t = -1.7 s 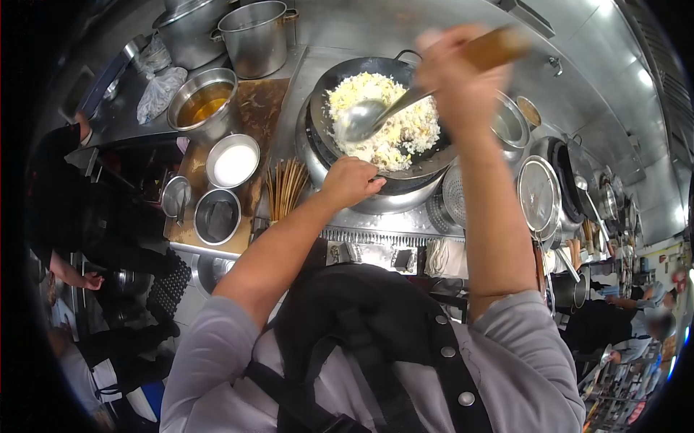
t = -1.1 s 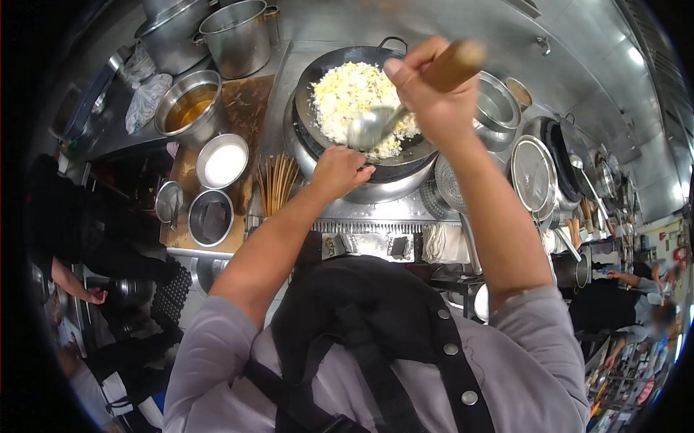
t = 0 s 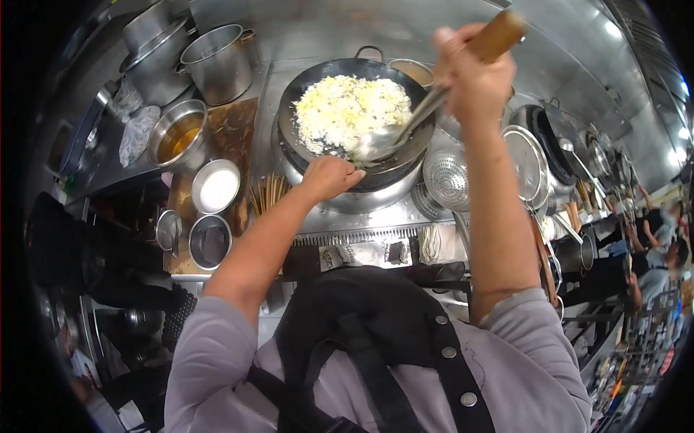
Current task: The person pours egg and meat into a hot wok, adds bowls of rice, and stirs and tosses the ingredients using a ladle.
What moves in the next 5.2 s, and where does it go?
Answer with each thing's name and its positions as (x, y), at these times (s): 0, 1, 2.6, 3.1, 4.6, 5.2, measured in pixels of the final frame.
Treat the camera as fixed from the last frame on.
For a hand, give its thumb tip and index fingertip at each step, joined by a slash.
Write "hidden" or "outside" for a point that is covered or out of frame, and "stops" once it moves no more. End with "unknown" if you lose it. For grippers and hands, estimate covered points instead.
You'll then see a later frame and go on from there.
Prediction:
black wok: (357, 113) (344, 151) (349, 117) (348, 115) (342, 154) (350, 115)
steel ladle with wooden handle: (430, 103) (434, 61) (391, 90) (380, 176) (389, 196) (458, 180)
left hand: (362, 173)/(344, 179) (364, 234)/(343, 237) (363, 179)/(349, 180) (366, 176)/(347, 179) (357, 244)/(336, 246) (355, 179)/(343, 182)
right hand: (425, 32)/(439, 40) outside (418, 16)/(426, 28) (404, 202)/(393, 188) (423, 262)/(420, 228) (503, 233)/(495, 201)

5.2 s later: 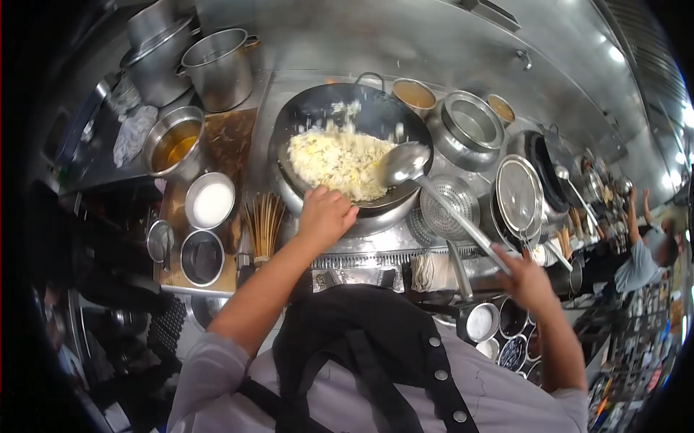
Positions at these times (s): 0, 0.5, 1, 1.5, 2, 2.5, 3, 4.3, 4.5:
black wok: (354, 145) (364, 141) (370, 143) (347, 145) (333, 145) (342, 144) (357, 161) (359, 178) (363, 155)
steel ladle with wooden handle: (458, 219) (407, 123) (408, 149) (442, 213) (357, 198) (395, 191) (422, 248) (418, 254) (419, 248)
left hand: (355, 212)/(342, 214) (356, 202)/(344, 207) (358, 203)/(346, 207) (356, 205)/(343, 209) (352, 205)/(341, 209) (354, 205)/(342, 208) (375, 226)/(356, 232) (368, 268)/(348, 270) (378, 236)/(360, 240)
right hand: (498, 272)/(493, 242) (451, 147)/(437, 127) (435, 176)/(425, 155) (494, 270)/(489, 235) (378, 240)/(381, 219) (418, 228)/(415, 203) (456, 295)/(451, 267) (451, 307)/(450, 279) (444, 299)/(443, 272)

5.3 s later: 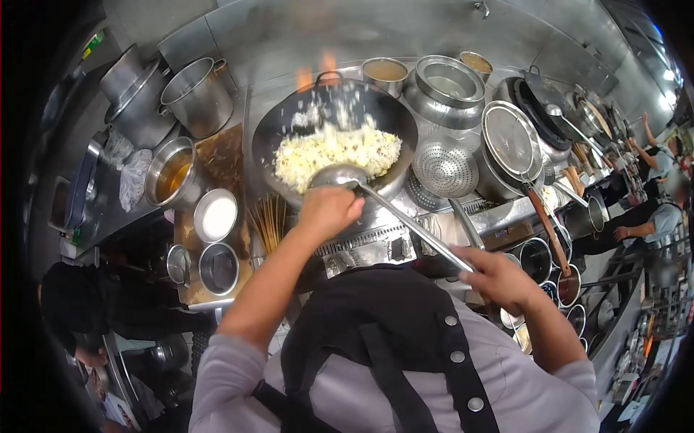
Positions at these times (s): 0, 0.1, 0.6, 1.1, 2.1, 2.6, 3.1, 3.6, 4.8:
black wok: (335, 143) (335, 133) (327, 125) (322, 122) (324, 127) (327, 128) (329, 126) (334, 139) (333, 149)
steel ladle with wooden handle: (410, 224) (401, 200) (392, 179) (363, 129) (364, 150) (347, 157) (385, 185) (399, 207) (400, 188)
left hand: (363, 207)/(345, 213) (365, 210)/(349, 215) (355, 180)/(340, 187) (351, 179)/(337, 185) (349, 178)/(337, 185) (348, 179)/(337, 184) (345, 183)/(337, 184) (364, 188)/(346, 200) (365, 231)/(349, 238)
right hand: (455, 270)/(449, 242) (442, 251)/(439, 226) (417, 230)/(417, 207) (367, 149)/(367, 138) (381, 180)/(377, 169) (359, 180)/(355, 174) (413, 204)/(401, 197) (438, 243)/(426, 215) (435, 238)/(430, 213)

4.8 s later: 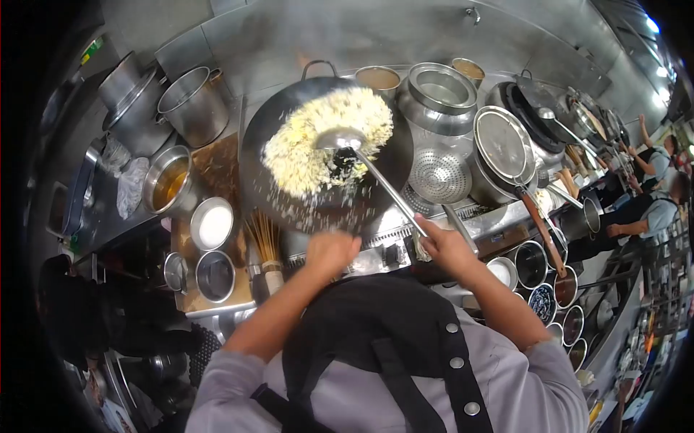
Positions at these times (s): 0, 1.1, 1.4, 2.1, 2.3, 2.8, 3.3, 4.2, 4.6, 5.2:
black wok: (326, 157) (320, 130) (322, 130) (320, 136) (324, 174) (333, 129) (335, 130) (319, 135) stops
steel ladle with wooden handle: (393, 195) (393, 149) (346, 165) (384, 205) (370, 208) (369, 203) (369, 203) (353, 164) (348, 162) (361, 175)
left hand: (358, 238)/(343, 244) (345, 185)/(331, 191) (345, 184)/(330, 192) (364, 219)/(348, 228) (355, 266)/(337, 273) (349, 185)/(335, 192) stops
right hand: (428, 243)/(423, 219) (397, 186)/(398, 168) (375, 194)/(366, 170) (430, 244)/(424, 222) (415, 251)/(408, 222) (417, 283)/(419, 265) (433, 264)/(419, 261) (388, 205)/(384, 184) (381, 199)/(377, 179) (386, 206)/(382, 186)

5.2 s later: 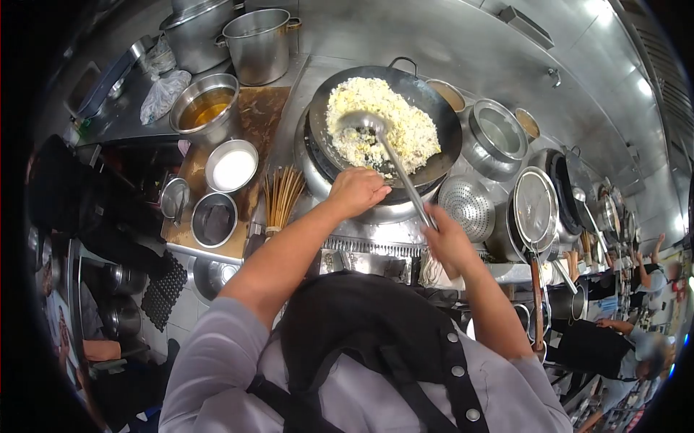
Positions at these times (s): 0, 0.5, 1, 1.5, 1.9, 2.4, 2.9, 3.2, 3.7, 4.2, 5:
black wok: (385, 128) (386, 129) (387, 129) (388, 131) (389, 130) (389, 141) (383, 151) (379, 157) (381, 165) (386, 128) (383, 123)
steel ladle with wooden handle: (407, 184) (399, 166) (413, 167) (424, 167) (448, 170) (440, 239) (429, 242) (418, 206) (436, 215) (451, 189) (411, 146)
left hand: (389, 187)/(373, 188) (388, 189)/(374, 189) (389, 188)/(374, 189) (390, 189)/(373, 189) (390, 188)/(375, 189) (397, 197)/(378, 201) (383, 240)/(362, 240) (381, 250)/(360, 251) (376, 257)/(355, 255) (393, 188)/(375, 190) (392, 187)/(374, 189)
right hand: (421, 225)/(423, 204) (416, 211)/(419, 191) (438, 217)/(440, 194) (453, 218)/(452, 192) (471, 216)/(470, 191) (465, 301)/(468, 274) (459, 303)/(459, 274) (438, 274)/(444, 249) (451, 283)/(460, 258) (444, 266)/(452, 248) (415, 175)/(417, 164)

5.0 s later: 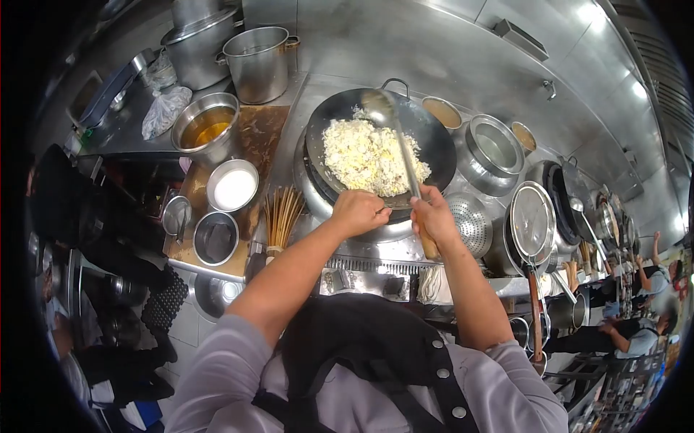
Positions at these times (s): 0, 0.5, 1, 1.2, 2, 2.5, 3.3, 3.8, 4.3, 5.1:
black wok: (381, 146) (383, 146) (385, 149) (385, 150) (386, 151) (384, 158) (386, 163) (380, 152) stops
steel ladle with wooden handle: (408, 168) (416, 164) (405, 185) (448, 181) (405, 211) (420, 233) (433, 244) (436, 243) (424, 220) (428, 187)
left hand: (390, 209)/(372, 211) (388, 209)/(374, 211) (390, 209)/(373, 211) (391, 209)/(373, 211) (389, 209)/(373, 211) (393, 237)/(374, 240) (390, 221)/(372, 223) (386, 208)/(372, 211) stops
right hand: (412, 197)/(414, 185) (412, 192)/(416, 182) (420, 216)/(423, 202) (443, 219)/(446, 206) (433, 257)/(431, 228) (438, 293)/(443, 267) (435, 316)/(446, 292) (467, 294)/(465, 268) (449, 260)/(445, 236) (442, 229)/(436, 215)

